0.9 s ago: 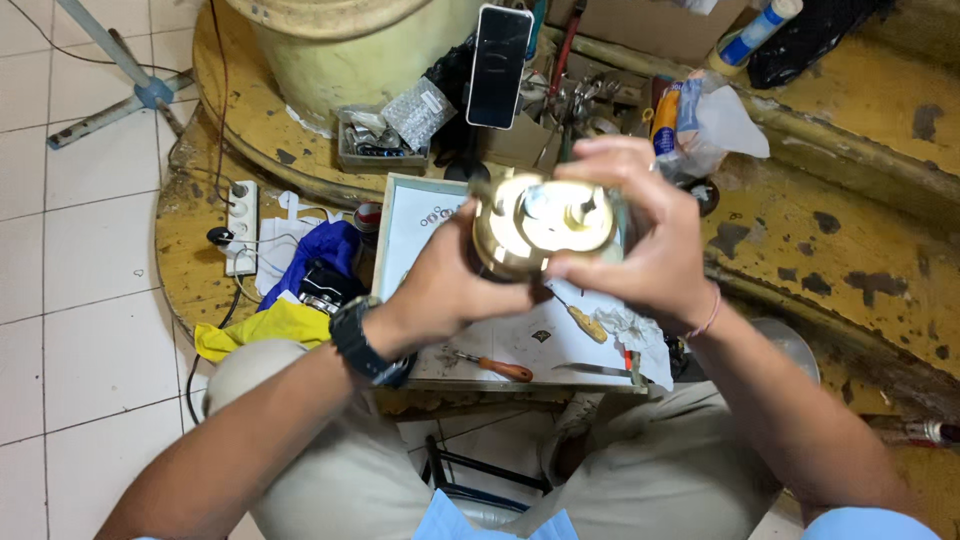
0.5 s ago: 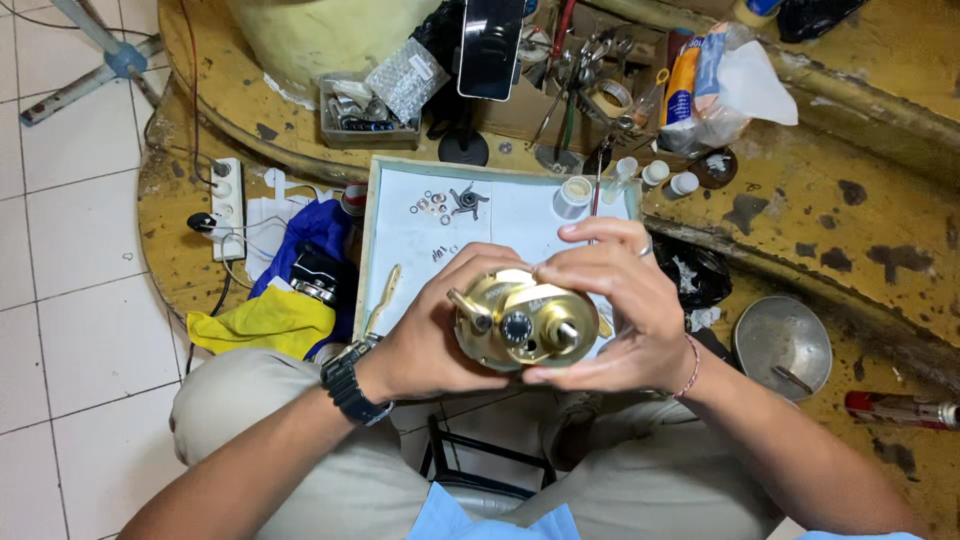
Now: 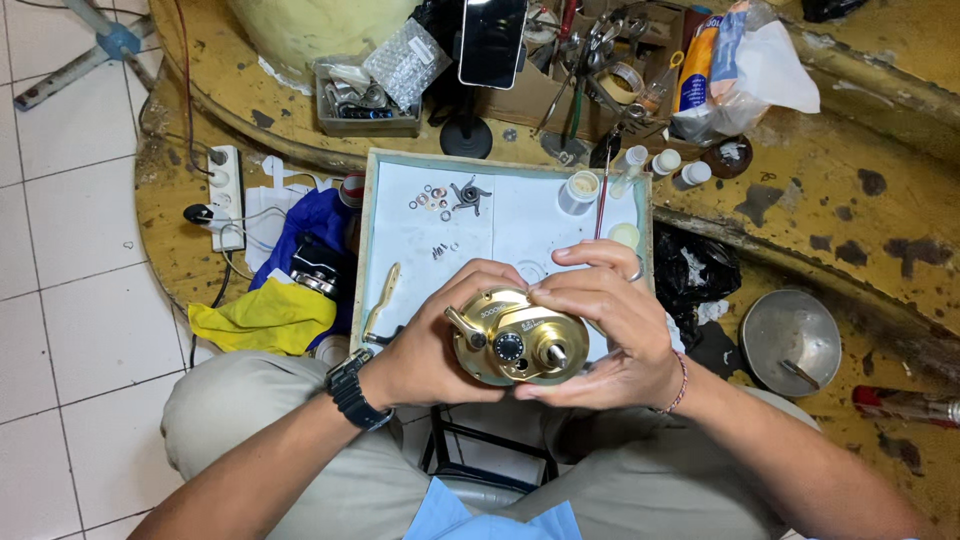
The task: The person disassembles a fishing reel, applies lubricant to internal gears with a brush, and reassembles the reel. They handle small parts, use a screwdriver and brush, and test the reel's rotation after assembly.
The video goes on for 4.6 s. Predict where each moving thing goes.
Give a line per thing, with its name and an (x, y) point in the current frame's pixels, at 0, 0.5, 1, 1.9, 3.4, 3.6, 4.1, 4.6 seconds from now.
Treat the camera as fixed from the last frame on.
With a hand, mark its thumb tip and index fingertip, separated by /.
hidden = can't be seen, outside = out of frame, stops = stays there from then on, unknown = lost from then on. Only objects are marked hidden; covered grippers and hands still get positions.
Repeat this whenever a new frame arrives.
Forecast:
gold fishing reel: (518, 339) (510, 331) (511, 288) (546, 182) (542, 191) stops
left hand: (518, 392)/(525, 296) (513, 381)/(519, 290) (516, 341)/(515, 259) (535, 225)/(541, 147) (546, 239)/(535, 155) (544, 240)/(532, 154) (534, 240)/(522, 156) (525, 240)/(511, 158)
right hand: (510, 397)/(540, 296) (503, 383)/(528, 289) (508, 325)/(529, 254) (542, 221)/(571, 139) (538, 227)/(567, 150) stops

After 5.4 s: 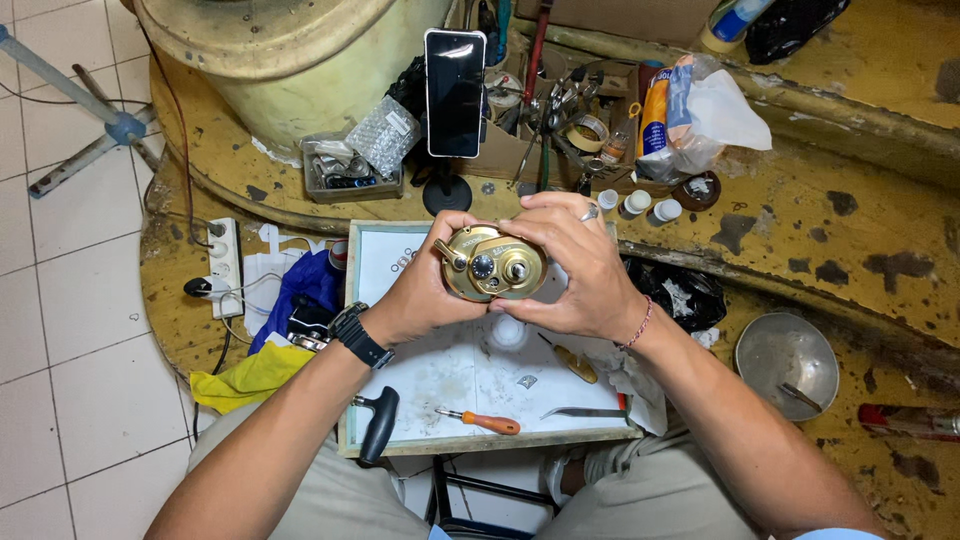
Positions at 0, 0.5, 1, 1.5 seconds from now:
right hand: (487, 301)/(499, 227) (478, 312)/(483, 234) stops

